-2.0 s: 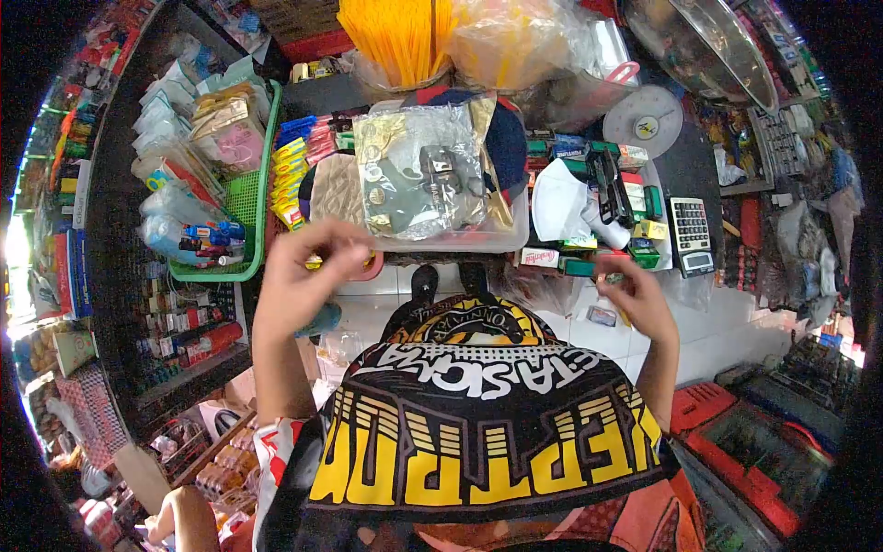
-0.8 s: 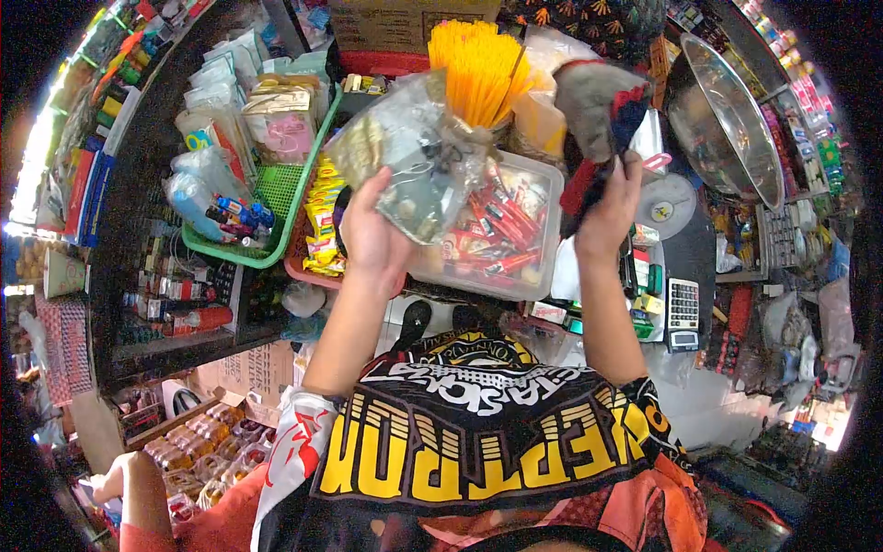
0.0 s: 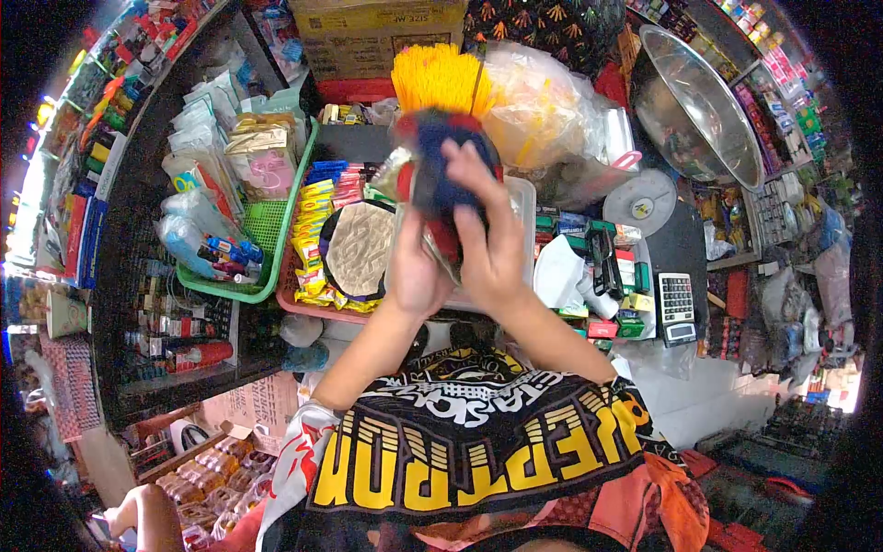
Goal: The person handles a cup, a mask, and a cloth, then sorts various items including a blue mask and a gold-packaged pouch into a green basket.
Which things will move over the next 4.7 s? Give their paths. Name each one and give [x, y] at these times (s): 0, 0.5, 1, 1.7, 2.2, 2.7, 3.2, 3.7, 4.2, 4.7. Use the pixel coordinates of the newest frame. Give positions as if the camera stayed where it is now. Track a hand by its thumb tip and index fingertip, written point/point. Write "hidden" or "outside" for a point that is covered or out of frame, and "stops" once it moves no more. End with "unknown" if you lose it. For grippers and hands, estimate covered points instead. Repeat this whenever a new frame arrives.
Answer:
clear gold-topped pouch of gray-green masks: [411, 193] [474, 209] [511, 165] [489, 189] [440, 152] [430, 223] [465, 184] [422, 215] [237, 261] [243, 256]
round navy cloth with red trim: [448, 166] [575, 143] [564, 221] [583, 194] [479, 178] [508, 161] [541, 235] stops
round beige cloth with dark purple edge: [359, 248] [359, 248] [359, 248] [359, 248] [359, 248] [359, 248] [359, 248] [365, 245] [370, 242] [381, 235]
left hand: [409, 202]/[450, 168] [435, 228]/[472, 188] [532, 256]/[543, 163] [446, 201]/[466, 174] [445, 202]/[483, 170] [366, 222]/[420, 188] [464, 256]/[477, 188] [374, 241]/[356, 200] [225, 288]/[247, 257] [195, 291]/[216, 256]
right hand: [456, 207]/[448, 169] [593, 152]/[575, 125] [552, 214]/[571, 181] [599, 188]/[605, 175] [454, 242]/[471, 171] [503, 177]/[513, 151] [482, 298]/[490, 213] [502, 220]/[486, 175] [340, 281]/[338, 244] [367, 231]/[369, 225]

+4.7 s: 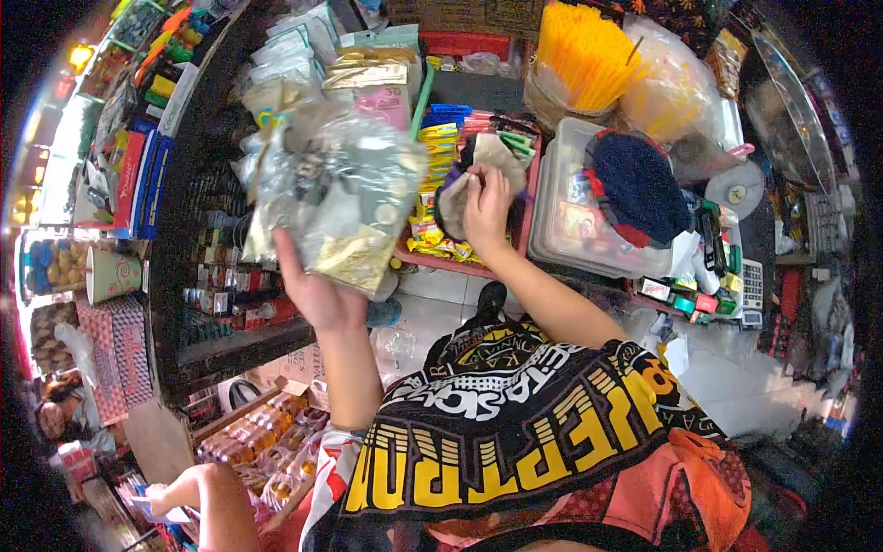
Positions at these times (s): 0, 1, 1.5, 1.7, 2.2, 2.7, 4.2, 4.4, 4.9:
clear gold-topped pouch of gray-green masks: [335, 193] [567, 143] [569, 136] [621, 133] [569, 234] [623, 108] [553, 130] [511, 161] [475, 137]
round beige cloth with dark purple edge: [483, 186] [617, 92] [597, 164] [623, 168] [694, 178] [645, 213] [572, 172] [602, 162] [627, 184]
left hand: [269, 236]/[296, 195] [440, 169]/[510, 126] [571, 186]/[539, 153] [598, 186]/[562, 140] [553, 192]/[555, 152] [573, 164]/[561, 117] [547, 173]/[556, 153] [488, 198]/[484, 168] [517, 231]/[434, 116]
right hand: [472, 179]/[473, 173] [658, 124]/[640, 96] [626, 151]/[616, 132] [659, 149]/[654, 133] [752, 211]/[729, 189] [678, 247]/[684, 177] [596, 174]/[608, 129] [615, 182]/[620, 135] [486, 218]/[490, 153]

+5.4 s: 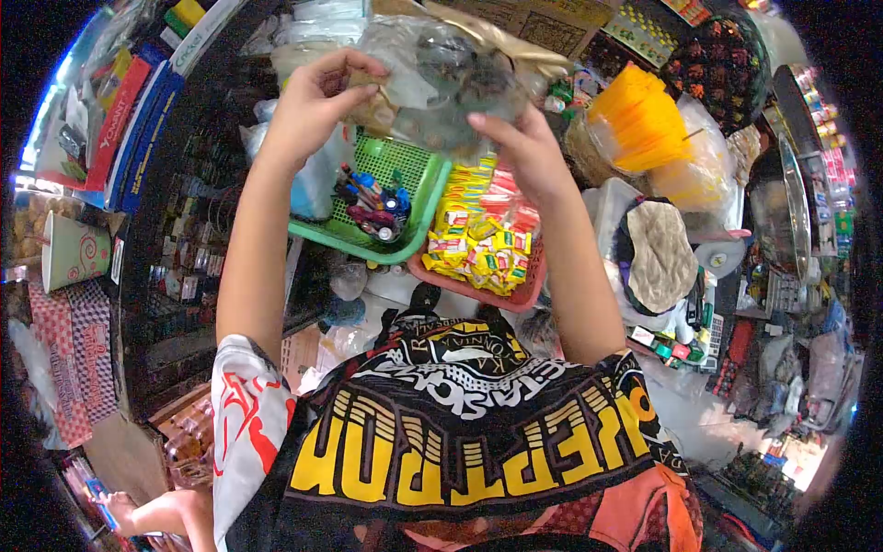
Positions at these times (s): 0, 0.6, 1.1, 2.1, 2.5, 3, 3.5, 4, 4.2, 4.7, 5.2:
clear gold-topped pouch of gray-green masks: [441, 86] [398, 110] [392, 107] [400, 107] stops
plastic pack of blue face masks: [315, 172] [315, 172] [315, 172] [296, 151] [282, 164] [280, 174] [275, 183] [405, 7] [639, 1] [617, 34] [601, 53]
pale green-topped mask pouches: [444, 35] [444, 35] [444, 35] [444, 35] [444, 35] [444, 35] [444, 35] [444, 35] [444, 35] [460, 41] [452, 67]
left hand: [376, 94]/[380, 74] [310, 186]/[312, 180] [322, 202]/[326, 196] [279, 191]/[231, 138] [283, 202]/[217, 166] [284, 203]/[217, 186] [288, 202]/[238, 182] [230, 177]/[207, 131] [389, 37]/outside [481, 50]/outside [437, 71]/[446, 64]
right hand: [477, 117]/[481, 89] [427, 128]/[440, 116] [422, 125]/[427, 97] [300, 125]/[302, 90] [270, 182]/[263, 115] [277, 182]/[250, 140] [267, 191]/[247, 147] outside outside/[688, 0] [623, 36]/[682, 51] [616, 57]/[664, 74]

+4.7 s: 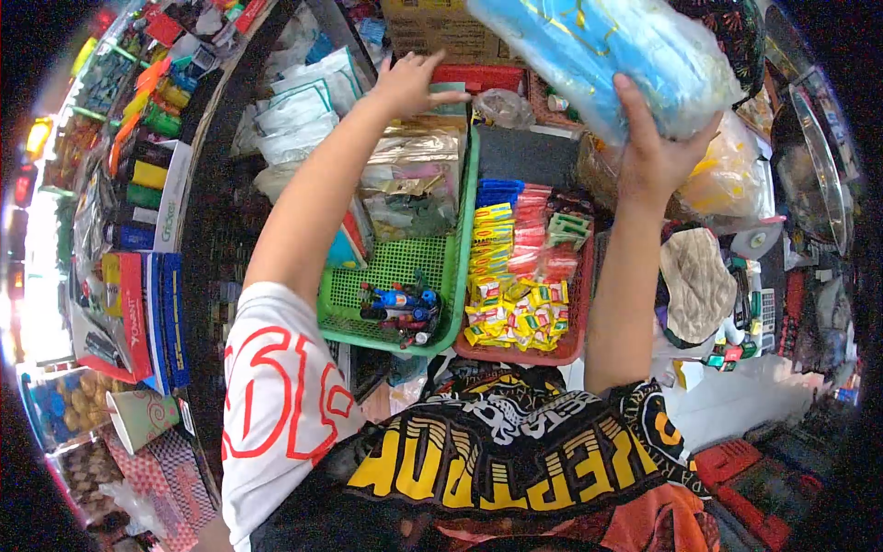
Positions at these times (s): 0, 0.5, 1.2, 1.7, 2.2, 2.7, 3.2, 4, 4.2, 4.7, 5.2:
clear gold-topped pouch of gray-green masks: [408, 201] [408, 201] [408, 201] [408, 201] [408, 201] [408, 201] [398, 257] [412, 225] [404, 211] stops
plastic pack of blue face masks: [607, 58] [594, 77] [458, 86] [419, 123] [412, 104] stops
stack of gold-topped mask pouches: [417, 155] [417, 155] [409, 233] [400, 235] [400, 235] [400, 235] [392, 235] [402, 196] [397, 180] stops
pale green-topped mask pouches: [439, 99] [443, 121] [413, 178] [402, 183] [392, 162] [371, 177] [355, 191] stops
left hand: [463, 107]/[441, 42] [427, 134]/[435, 120] [421, 183]/[433, 177] [420, 189]/[436, 179] [405, 152]/[423, 120] [313, 312]/[315, 303] [374, 278]/[354, 271] [373, 242]/[382, 221] [384, 244]/[375, 229] [396, 248]/[353, 226] [399, 241]/[348, 217]
right hand: [618, 80]/[692, 68] [615, 98]/[672, 93] [486, 100]/[486, 34] [430, 136]/[393, 96] [433, 136]/[422, 95] [437, 181]/[423, 157] [457, 260]/[444, 240] [436, 249]/[429, 207] [424, 223]/[438, 178] [421, 225]/[454, 169] [428, 237]/[438, 197]

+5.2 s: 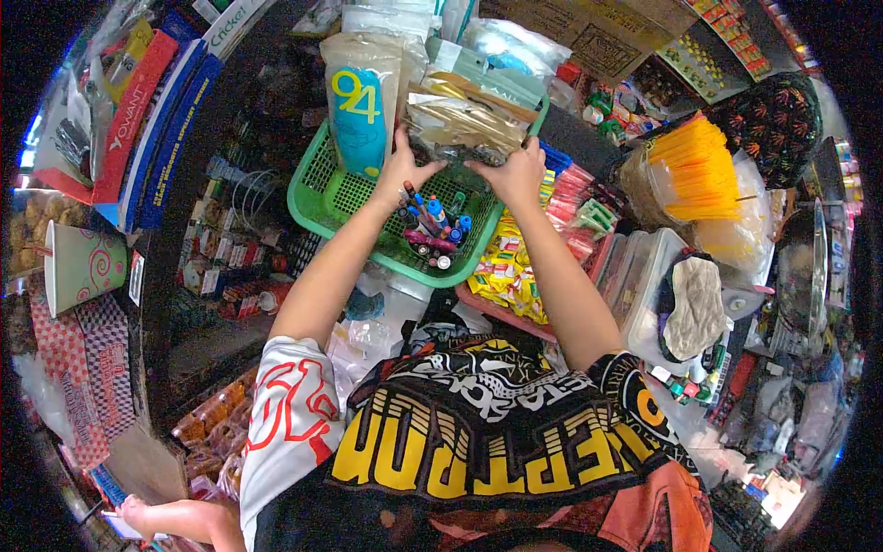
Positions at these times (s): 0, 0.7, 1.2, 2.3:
clear gold-topped pouch of gray-green masks: [462, 138] [455, 139] [450, 156] [450, 161]
left hand: [444, 162]/[398, 121] [423, 176]/[397, 123] [414, 198]/[417, 174] [310, 189]/[286, 172]
right hand: [476, 169]/[501, 136] [482, 169]/[538, 106] [476, 164]/[475, 131] [439, 272]/[475, 189]

